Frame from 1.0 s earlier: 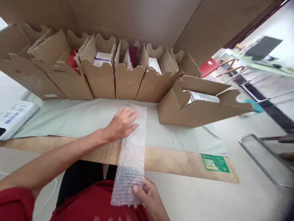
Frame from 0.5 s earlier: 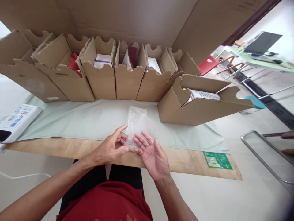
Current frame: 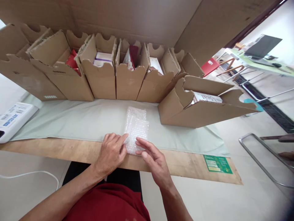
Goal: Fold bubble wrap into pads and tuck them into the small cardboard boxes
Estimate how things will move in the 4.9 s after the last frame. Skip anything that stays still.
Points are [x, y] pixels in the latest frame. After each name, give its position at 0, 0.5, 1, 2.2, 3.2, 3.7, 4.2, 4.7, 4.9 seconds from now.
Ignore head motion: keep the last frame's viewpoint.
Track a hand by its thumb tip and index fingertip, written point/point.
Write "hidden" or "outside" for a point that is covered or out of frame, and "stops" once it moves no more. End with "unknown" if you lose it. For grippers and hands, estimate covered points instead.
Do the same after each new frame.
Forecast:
bubble wrap sheet: [136, 130] [131, 132] [128, 133] [127, 132] [135, 147] [286, 80] [200, 92] [187, 100] [187, 101]
left hand: [122, 143]/[128, 135] [125, 155]/[127, 143] [122, 156]/[124, 154] [120, 144]/[122, 130] [132, 143]/[127, 123] [189, 112]/[209, 94] [188, 105]/[191, 105] [185, 105]/[189, 104] [187, 106]/[195, 102]
right hand: [142, 152]/[139, 139] [139, 152]/[132, 144] [137, 155]/[129, 146] [132, 143]/[126, 138] [139, 151]/[139, 128] [283, 83]/[289, 82] [199, 92]/[207, 94] [186, 102]/[188, 101] [184, 101]/[185, 98]

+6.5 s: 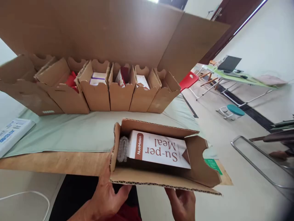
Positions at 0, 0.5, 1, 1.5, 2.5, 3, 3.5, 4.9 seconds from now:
cardboard box with Super Meal carton: [158, 157] [193, 129] [208, 116] [205, 107] [164, 98] stops
cardboard box with red cracker bag: [164, 91] [164, 91] [164, 91] [164, 91] [169, 97] [215, 166] [133, 121] hidden
left hand: [128, 177]/[122, 151] [179, 182]/[176, 146] [180, 160]/[195, 149] [161, 152]/[164, 142] [157, 140]/[159, 127] [158, 155]/[163, 132] [110, 135]/[104, 126] [3, 116]/outside
right hand: [164, 178]/[164, 176] [230, 126]/[207, 117] [232, 114]/[206, 109] [194, 124]/[193, 116] [175, 103]/[172, 103] unknown

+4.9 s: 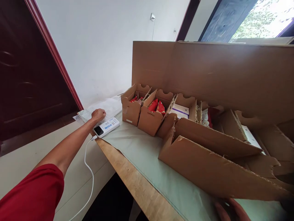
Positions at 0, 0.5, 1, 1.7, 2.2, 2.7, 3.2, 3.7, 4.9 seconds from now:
bubble wrap sheet: [108, 109] [104, 129] [168, 220] outside outside outside outside outside outside
left hand: [108, 114]/[106, 111] [118, 130]/[121, 127] outside [160, 218]/[168, 208] [140, 216]/[158, 220] [158, 198]/[153, 201] [153, 191]/[151, 181] [165, 189]/[165, 193] outside

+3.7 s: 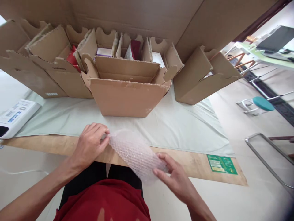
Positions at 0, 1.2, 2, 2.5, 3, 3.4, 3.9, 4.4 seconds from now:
bubble wrap sheet: [137, 156] [139, 154] [137, 144] [136, 139] [135, 131] [134, 135] [155, 138] [147, 133]
left hand: [107, 132]/[108, 135] [128, 162]/[135, 162] unknown
right hand: [153, 167]/[152, 160] [152, 172]/[139, 177] unknown

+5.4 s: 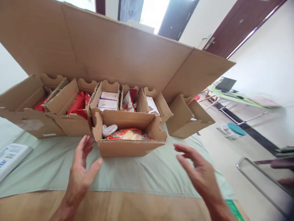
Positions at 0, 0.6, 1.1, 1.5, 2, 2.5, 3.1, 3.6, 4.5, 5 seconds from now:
cardboard box with Super Meal carton: [187, 117] [187, 117] [187, 117] [192, 120] [210, 125] stops
cardboard box with red cracker bag: [129, 135] [177, 177] [136, 159] [138, 160] [145, 166] [198, 193] [197, 139] [191, 124] stops
cardboard box with white and brown carton: [155, 106] [155, 106] [155, 106] [155, 106] [155, 106] [155, 106] [155, 106] [155, 106] [165, 139] [189, 195]
left hand: [101, 156]/[87, 136] [141, 205]/[130, 170] [120, 219]/[108, 190] [118, 184]/[112, 172] [121, 189]/[114, 180] [152, 211]/[154, 190] [162, 153]/[164, 138] [155, 157]/[156, 145] [144, 157]/[136, 141] [152, 167]/[145, 145]
right hand: [178, 152]/[176, 144] [200, 190]/[192, 173] [177, 151]/[167, 138] [192, 124]/[196, 121] [193, 151]/[193, 142] [173, 219]/[178, 196] [184, 156]/[186, 145] [166, 154]/[164, 143] [182, 151]/[178, 153] outside

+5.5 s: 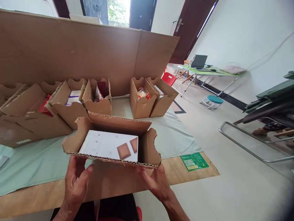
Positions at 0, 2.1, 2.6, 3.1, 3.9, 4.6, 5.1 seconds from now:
bubble wrap sheet: hidden outside outside [15, 183] [68, 178] [84, 166] [83, 167]
cardboard box with white and brown carton: [113, 146] [141, 124] stops
left hand: [92, 160]/[87, 148] outside outside [46, 165]/[47, 170] [47, 214]/[64, 178] [61, 168]/[66, 157] [62, 166]/[61, 162]

